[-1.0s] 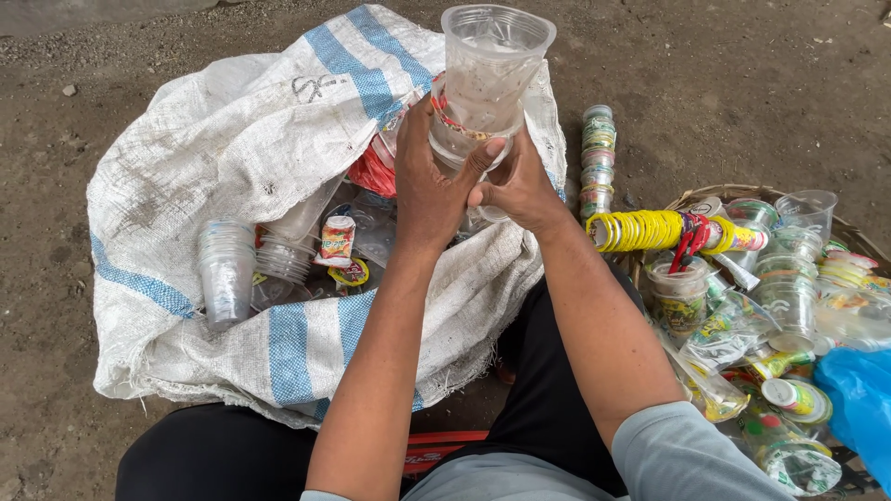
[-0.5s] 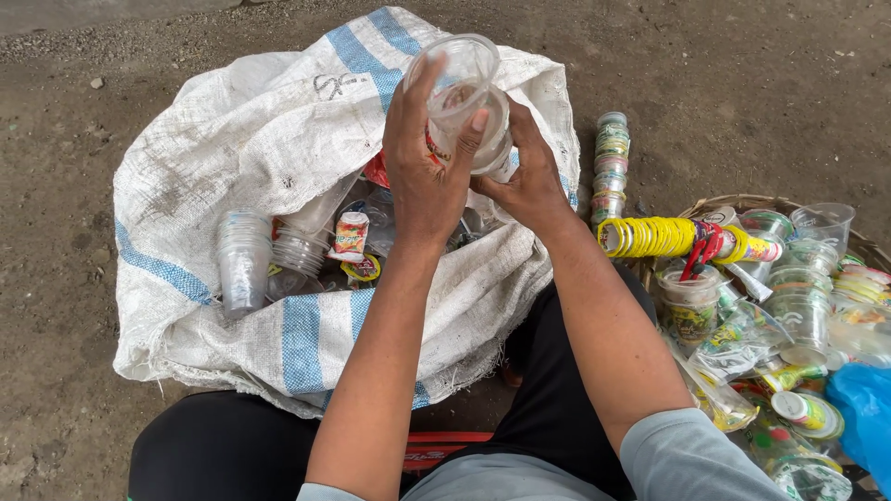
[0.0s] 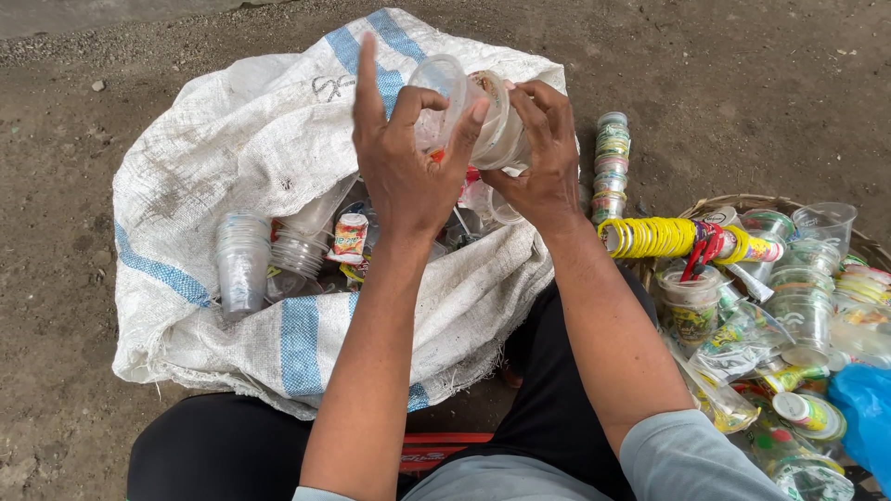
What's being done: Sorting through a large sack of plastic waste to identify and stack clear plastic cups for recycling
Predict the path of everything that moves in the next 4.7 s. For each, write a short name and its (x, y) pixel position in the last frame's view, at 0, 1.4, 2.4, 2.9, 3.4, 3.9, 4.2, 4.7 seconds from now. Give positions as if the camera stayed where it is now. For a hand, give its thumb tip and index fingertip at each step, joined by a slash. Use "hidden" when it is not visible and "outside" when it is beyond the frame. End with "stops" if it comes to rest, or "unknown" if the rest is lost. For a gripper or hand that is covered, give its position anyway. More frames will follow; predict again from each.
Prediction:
stack of clear plastic cups with a red-printed rim: (471, 120) (579, 86) (620, 82) (606, 85) (597, 87) (597, 86) (606, 84) (701, 80)
left hand: (486, 107)/(448, 118) (485, 140)/(465, 85) (363, 252)/(353, 216) (364, 266)/(354, 230) (358, 268)/(345, 231) stops
right hand: (473, 153)/(508, 94) (541, 126)/(604, 59) (609, 105)/(643, 64) (613, 105)/(642, 58) (602, 107)/(658, 48) (604, 105)/(660, 48) (614, 104)/(668, 48) (720, 96)/(748, 66)

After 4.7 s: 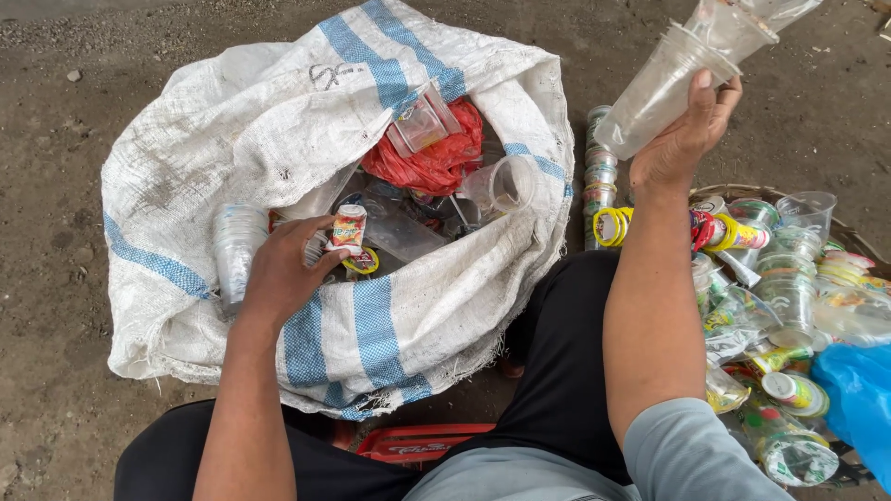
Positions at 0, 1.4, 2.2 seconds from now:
stack of clear plastic cups with a red-printed rim: (685, 70) (410, 157) (390, 206)
left hand: (348, 258)/(331, 221) (309, 272)/(293, 228) (260, 279)/(256, 234)
right hand: (702, 85)/(727, 58) (405, 196)/(430, 145) (310, 269)/(280, 252)

